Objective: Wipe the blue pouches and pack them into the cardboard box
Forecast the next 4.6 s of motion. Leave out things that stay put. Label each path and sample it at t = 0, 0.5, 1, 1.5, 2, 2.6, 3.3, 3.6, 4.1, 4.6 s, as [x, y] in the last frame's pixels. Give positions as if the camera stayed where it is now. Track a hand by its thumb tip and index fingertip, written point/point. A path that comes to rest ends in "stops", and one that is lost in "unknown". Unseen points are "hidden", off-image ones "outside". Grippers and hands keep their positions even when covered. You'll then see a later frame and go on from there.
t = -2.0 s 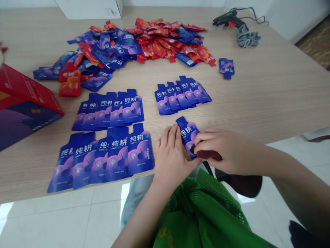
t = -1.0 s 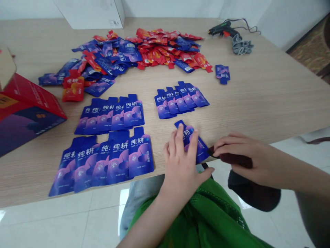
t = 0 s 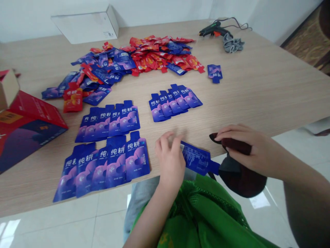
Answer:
dark maroon cloth: [241, 170] [270, 164] [224, 159] [220, 158] [213, 159] [212, 163] [207, 159] [217, 176] [204, 171] [246, 128]
blue pouch: [197, 159] [199, 152] [191, 139] [189, 140] [184, 139] [184, 144] [183, 142] [183, 140] [180, 141] [186, 142]
left hand: [176, 146]/[182, 138] [190, 153]/[184, 139] [182, 155]/[182, 140] [182, 156]/[182, 141] [190, 162]/[193, 148] [184, 150]/[173, 134] [191, 152]/[174, 132] [194, 158]/[174, 133] [186, 155]/[174, 134] [194, 159]/[175, 134]
right hand: [229, 148]/[215, 142] [256, 139]/[246, 133] [217, 139]/[207, 136] [210, 135]/[203, 132] [197, 138]/[190, 135] [194, 141]/[187, 140] [189, 135]/[182, 135] [193, 152]/[189, 156] [182, 144]/[180, 149] [225, 110]/[218, 106]

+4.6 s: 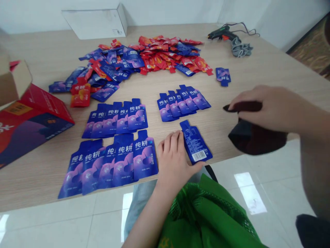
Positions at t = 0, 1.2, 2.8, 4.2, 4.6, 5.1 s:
dark maroon cloth: [256, 132] [242, 97] [242, 97] [240, 100] [220, 143] [223, 145]
blue pouch: [195, 143] [179, 147] [171, 142] [172, 145] stops
blue pouch: [223, 76] [223, 76] [222, 65] [204, 141] [200, 141] [201, 141]
left hand: [202, 161]/[184, 134] [176, 167]/[179, 146] [180, 162]/[186, 151] [210, 165]/[213, 149] [211, 164]/[211, 152] [212, 164]/[212, 151]
right hand: [236, 113]/[229, 109] [183, 151]/[185, 121] [222, 65]/[224, 63] [238, 93]/[242, 81] [206, 128]/[196, 124] [208, 130]/[196, 126]

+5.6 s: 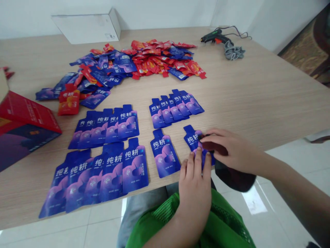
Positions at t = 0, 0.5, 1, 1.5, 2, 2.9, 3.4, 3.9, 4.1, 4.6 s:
dark maroon cloth: [233, 171] [230, 165] [226, 164] [238, 175] [252, 185] [230, 174] [261, 162] [262, 159] [291, 157] [271, 157]
blue pouch: [197, 143] [198, 144] [195, 142] [197, 143] [199, 140] [209, 136] [213, 136] [226, 138] [226, 139] [217, 141]
left hand: [207, 170]/[208, 154] [204, 175]/[203, 157] [202, 175]/[203, 157] [201, 173]/[205, 156] [210, 171]/[211, 155] [199, 155]/[201, 146] [205, 152]/[202, 147] [214, 137]/[211, 138] [215, 126]/[211, 132] [228, 158]/[226, 141]
right hand: [216, 149]/[201, 143] [214, 145]/[199, 136] [212, 145]/[199, 136] [220, 155]/[207, 154] [226, 159]/[213, 156] [215, 155]/[207, 155] [246, 140]/[237, 138] [248, 137]/[237, 127] [279, 133]/[267, 121] [264, 134]/[254, 127]

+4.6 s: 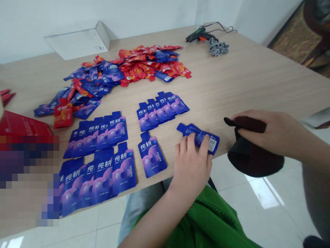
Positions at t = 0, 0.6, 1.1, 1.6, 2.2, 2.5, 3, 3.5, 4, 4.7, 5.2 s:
dark maroon cloth: [254, 149] [220, 144] [229, 143] [246, 158] [262, 168] [218, 152] [231, 162] [238, 158] [222, 161] [250, 171] [236, 165]
blue pouch: [200, 138] [195, 138] [198, 139] [200, 139] [200, 139] [195, 139] [200, 139] [203, 134] [197, 134] [210, 137] [215, 152]
left hand: [210, 154]/[208, 137] [207, 160]/[206, 149] [207, 159]/[208, 142] [207, 159]/[208, 142] [207, 159]/[209, 143] [208, 162]/[205, 142] [208, 162]/[198, 140] [212, 160]/[203, 139] [210, 159]/[192, 133] [206, 144]/[202, 137] [213, 133]/[211, 133]
right hand: [241, 128]/[234, 121] [192, 128]/[189, 131] [208, 129]/[202, 130] [220, 138]/[216, 140] [226, 145]/[216, 146] [200, 133]/[192, 134] [218, 143]/[207, 138] [225, 141]/[215, 137] [208, 142]/[200, 141] [229, 146]/[217, 134] [222, 141]/[225, 144]

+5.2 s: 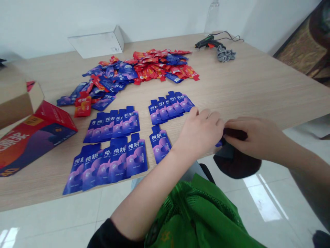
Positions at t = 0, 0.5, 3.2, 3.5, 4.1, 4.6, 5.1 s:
dark maroon cloth: [237, 156] hidden [269, 155] [242, 131] [226, 132] [220, 133] [234, 136]
blue pouch: [220, 142] hidden [170, 144] stops
blue pouch: [103, 103] [103, 103] [213, 132] [208, 130] [207, 130] [204, 131] [209, 133]
left hand: [219, 126]/[216, 126] [162, 166]/[168, 157] [210, 137]/[206, 128] [213, 143]/[211, 131] [215, 143]/[207, 131] stops

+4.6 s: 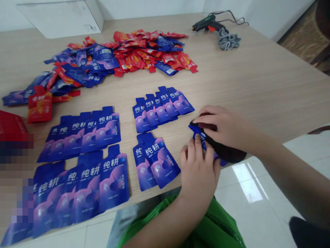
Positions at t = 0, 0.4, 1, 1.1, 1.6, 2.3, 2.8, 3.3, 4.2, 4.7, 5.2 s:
dark maroon cloth: [225, 146] [242, 151] [256, 162] [240, 157] [275, 183] [257, 181] [249, 174] [282, 167] [267, 155] [275, 157] [279, 160]
blue pouch: [204, 141] [211, 144] [212, 143] [208, 142] [213, 144] [211, 142] [215, 143] [219, 138] [217, 133] [232, 128] [232, 132]
left hand: [217, 158]/[208, 143] [217, 157]/[207, 140] [218, 158]/[208, 140] [219, 158]/[207, 140] [216, 158]/[201, 134] [217, 155]/[198, 133] [220, 149]/[206, 140] [214, 148]/[201, 133] [207, 150]/[197, 134] [218, 138]/[207, 139] [220, 138]/[213, 128]
right hand: [203, 126]/[193, 126] [215, 129]/[204, 126] [228, 137]/[215, 133] [221, 134]/[209, 129] [239, 149]/[227, 148] [228, 151]/[217, 149] [234, 150]/[222, 145] [264, 140]/[248, 135] [249, 131]/[237, 127] [266, 130]/[251, 118] [267, 133]/[253, 120]

